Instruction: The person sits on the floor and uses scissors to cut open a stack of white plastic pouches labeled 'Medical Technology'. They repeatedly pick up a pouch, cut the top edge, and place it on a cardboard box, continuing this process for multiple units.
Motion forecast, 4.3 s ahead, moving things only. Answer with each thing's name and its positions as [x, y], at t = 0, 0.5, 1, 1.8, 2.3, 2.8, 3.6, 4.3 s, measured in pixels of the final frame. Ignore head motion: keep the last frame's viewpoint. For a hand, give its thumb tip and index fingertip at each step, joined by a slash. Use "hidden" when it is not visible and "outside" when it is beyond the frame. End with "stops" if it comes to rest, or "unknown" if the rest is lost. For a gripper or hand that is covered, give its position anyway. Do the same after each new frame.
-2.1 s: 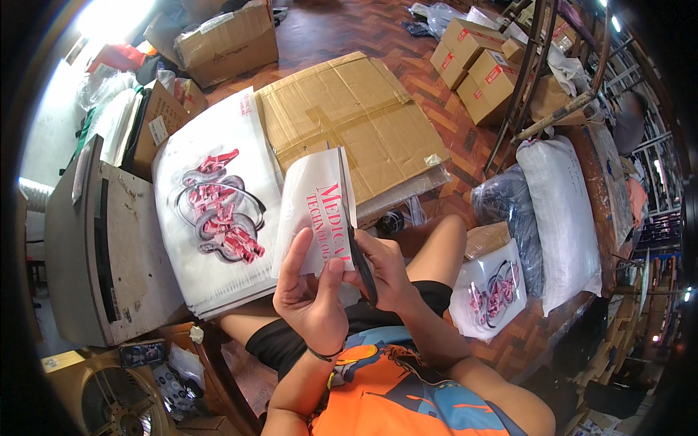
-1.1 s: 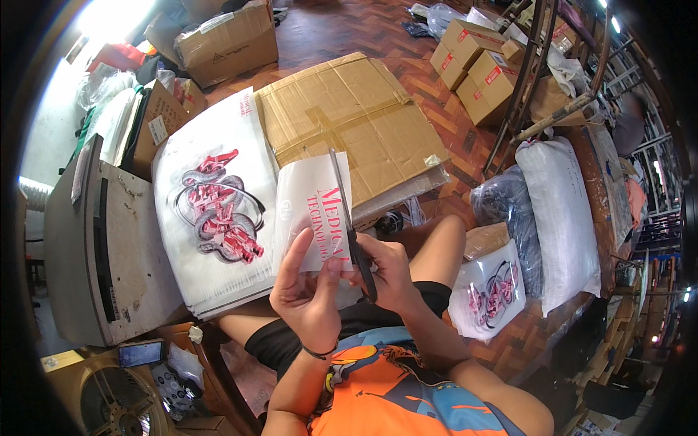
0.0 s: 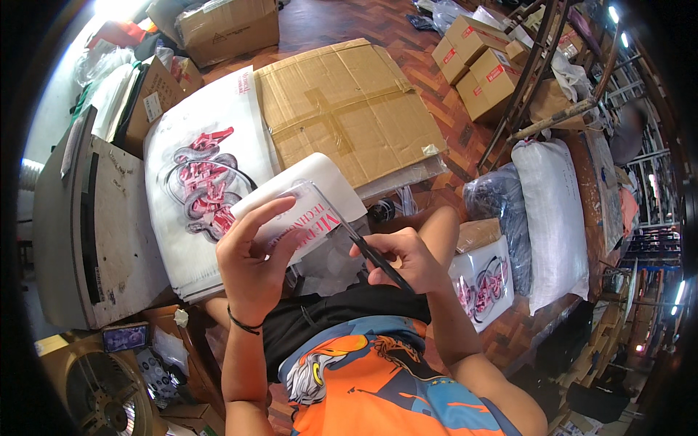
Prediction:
black-handled scissors: [359, 240] [359, 240] [357, 241] [366, 261] [373, 272] [371, 271] [369, 265] [369, 264]
translucent film strip with white logos: [303, 185] [300, 180] [300, 181] [321, 207] [336, 221] [337, 221] [340, 206] [329, 217]
small red Medical Technology label: [311, 227] [311, 225] [309, 223] [311, 251] [318, 269] [320, 268] [321, 261] [318, 262]
left hand: [297, 237]/[289, 202] [296, 235]/[285, 200] [295, 235]/[281, 201] [293, 245]/[291, 206] [296, 260]/[312, 226] [298, 261]/[308, 224] [302, 254]/[311, 222] [301, 253]/[310, 220]
right hand: [362, 282]/[356, 254] [360, 281]/[355, 252] [359, 279]/[353, 251] [388, 302]/[372, 270] [401, 309]/[381, 275] [401, 309]/[379, 276] [396, 304]/[375, 273] [396, 301]/[376, 268]

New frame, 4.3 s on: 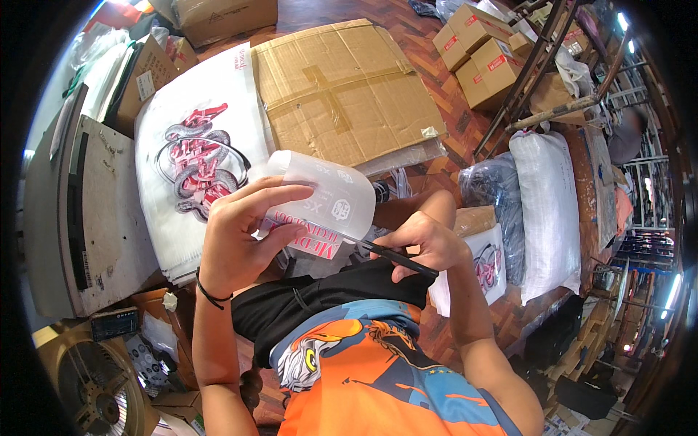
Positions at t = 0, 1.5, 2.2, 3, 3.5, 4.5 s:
black-handled scissors: [366, 244] [370, 243] [372, 244] [414, 217] [397, 202] [425, 189]
translucent film strip with white logos: [327, 193] [343, 175] [355, 183] [330, 172] [301, 132] hidden
small red Medical Technology label: [314, 240] [323, 239] [333, 247] [328, 245] [309, 220] [307, 297]
left hand: [296, 230]/[307, 194] [304, 232]/[320, 191] [321, 242]/[335, 200] [318, 242]/[314, 182] [299, 218]/[273, 144] [303, 304]/[315, 291]
right hand: [393, 284]/[373, 249] [387, 275]/[374, 243] [384, 274]/[374, 241] [402, 248]/[403, 230] [373, 232]/[378, 209] [407, 204]/[408, 199]

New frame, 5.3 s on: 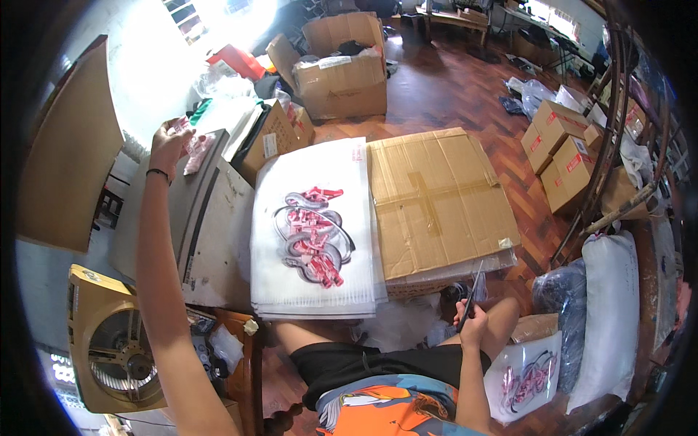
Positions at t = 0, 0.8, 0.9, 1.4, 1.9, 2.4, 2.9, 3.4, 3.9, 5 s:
black-handled scissors: [472, 296] [464, 295] [461, 295] [452, 298] [385, 295] [381, 297] [350, 281] [390, 278] [462, 273] [447, 292]
small red Medical Technology label: [185, 131] [197, 146] [192, 150] [205, 154] stops
large film sheet with red and gray snake print: [313, 232] [313, 232] [313, 232] [313, 232] [313, 232] [315, 234] [316, 234] [317, 238] [362, 236] [341, 274]
left hand: [193, 128]/[186, 118] [184, 148]/[186, 147] [181, 152]/[183, 153] [222, 178]/[222, 165] [360, 318]/[347, 281] [356, 321]/[347, 280] [337, 313]/[338, 282] [279, 230]/[287, 217] [297, 318]/[300, 301] [252, 317]/[252, 309]
right hand: [459, 303]/[461, 303] [455, 305]/[457, 294] [452, 305]/[453, 294] [447, 312]/[449, 300] [382, 307]/[388, 297] [374, 310]/[382, 295] [358, 308]/[362, 295] [384, 292]/[385, 281] [453, 276]/[448, 273] [443, 303]/[448, 296]

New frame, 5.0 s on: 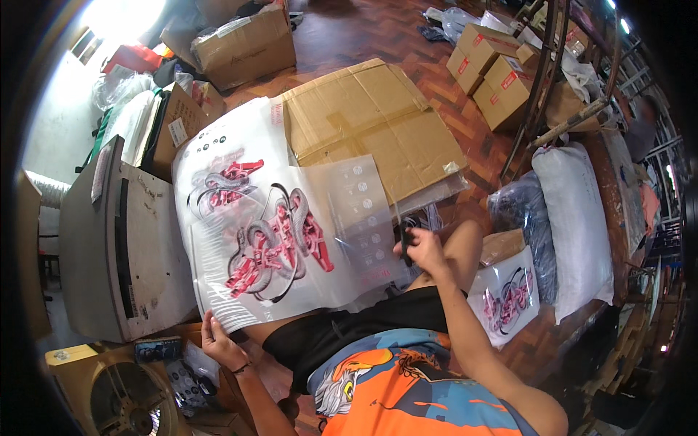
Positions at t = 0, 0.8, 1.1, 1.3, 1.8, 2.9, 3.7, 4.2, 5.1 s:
black-handled scissors: [402, 232] [425, 179] [418, 160] [421, 169] [449, 199] [391, 271] [391, 271] [386, 260] [379, 230]
large film sheet with red and gray snake print: [281, 245] [271, 231] [275, 206] [287, 208] [281, 212] stops
left hand: [212, 320]/[209, 311] [198, 281]/[186, 268] [218, 282]/[208, 273] [226, 285]/[215, 280] [370, 241]/[364, 229] [375, 240]/[365, 229] [376, 240]/[367, 229] [377, 243]/[362, 232] [376, 245]/[358, 233]
right hand: [401, 245]/[404, 237] [414, 197]/[420, 186] [409, 180]/[414, 172] [412, 188]/[418, 180] [443, 209]/[442, 207] [393, 291]/[391, 288] [393, 291]/[392, 289] [391, 281]/[388, 283] [383, 246]/[380, 253]

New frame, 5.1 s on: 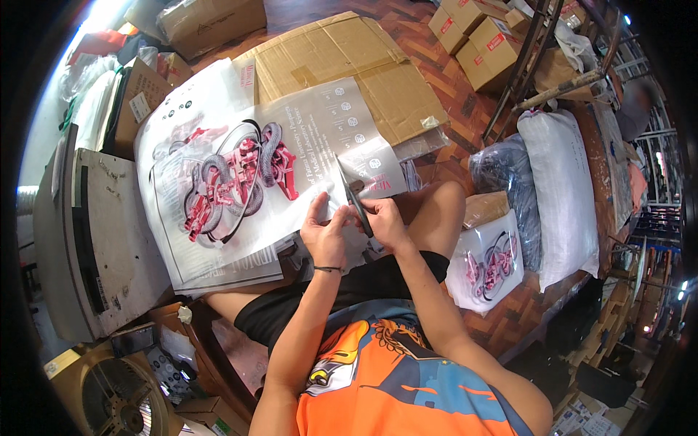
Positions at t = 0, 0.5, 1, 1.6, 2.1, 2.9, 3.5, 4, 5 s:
black-handled scissors: [349, 191] [345, 179] [343, 166] [339, 67] [395, 157] [378, 48] [411, 67] [359, 210] [304, 144]
large film sheet with red and gray snake print: [240, 178] [239, 177] [235, 179] [235, 173] [241, 178] [235, 180] [235, 180] [245, 184] [232, 95]
translucent film strip with logos and red text: hidden hidden hidden [359, 143] [356, 131] [355, 58] [364, 53] stops
left hand: [345, 207]/[326, 194] [346, 209]/[327, 196] [347, 211]/[327, 196] [343, 211]/[324, 195] [343, 218]/[335, 205] [336, 283]/[338, 269] [257, 323]/[259, 320] [232, 320]/[237, 318] [200, 181]/[190, 156]
right hand: [354, 208]/[351, 215] [348, 194]/[349, 205] [343, 177]/[341, 187] [333, 86]/[344, 90] [382, 173]/[396, 163] [387, 63]/[387, 59] [404, 85]/[416, 78] [353, 221]/[365, 206] [280, 147]/[312, 99]

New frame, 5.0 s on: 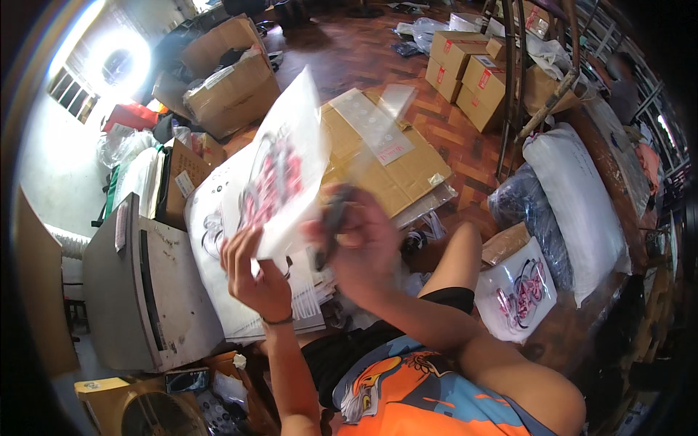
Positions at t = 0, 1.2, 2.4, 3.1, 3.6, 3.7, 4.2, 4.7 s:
black-handled scissors: [333, 218] [414, 255] [397, 280] [393, 283] [395, 284] [394, 284] [392, 272] [389, 262]
large film sheet with red and gray snake print: [273, 180] [298, 231] [284, 243] [286, 244] [285, 243] [285, 243] [291, 245] [295, 247]
left hand: [262, 246]/[254, 229] [276, 309]/[260, 298] [370, 250]/[364, 245] [371, 254]/[365, 247] [372, 253]/[366, 247] [372, 253]/[366, 247] [380, 257]/[371, 251] [383, 262]/[372, 256]
right hand: [318, 221]/[333, 188] [404, 267]/[407, 258] [399, 297]/[399, 296] [396, 300]/[394, 297] [398, 303]/[395, 294] [397, 302]/[395, 292] [398, 289]/[391, 280] [393, 272]/[387, 271]

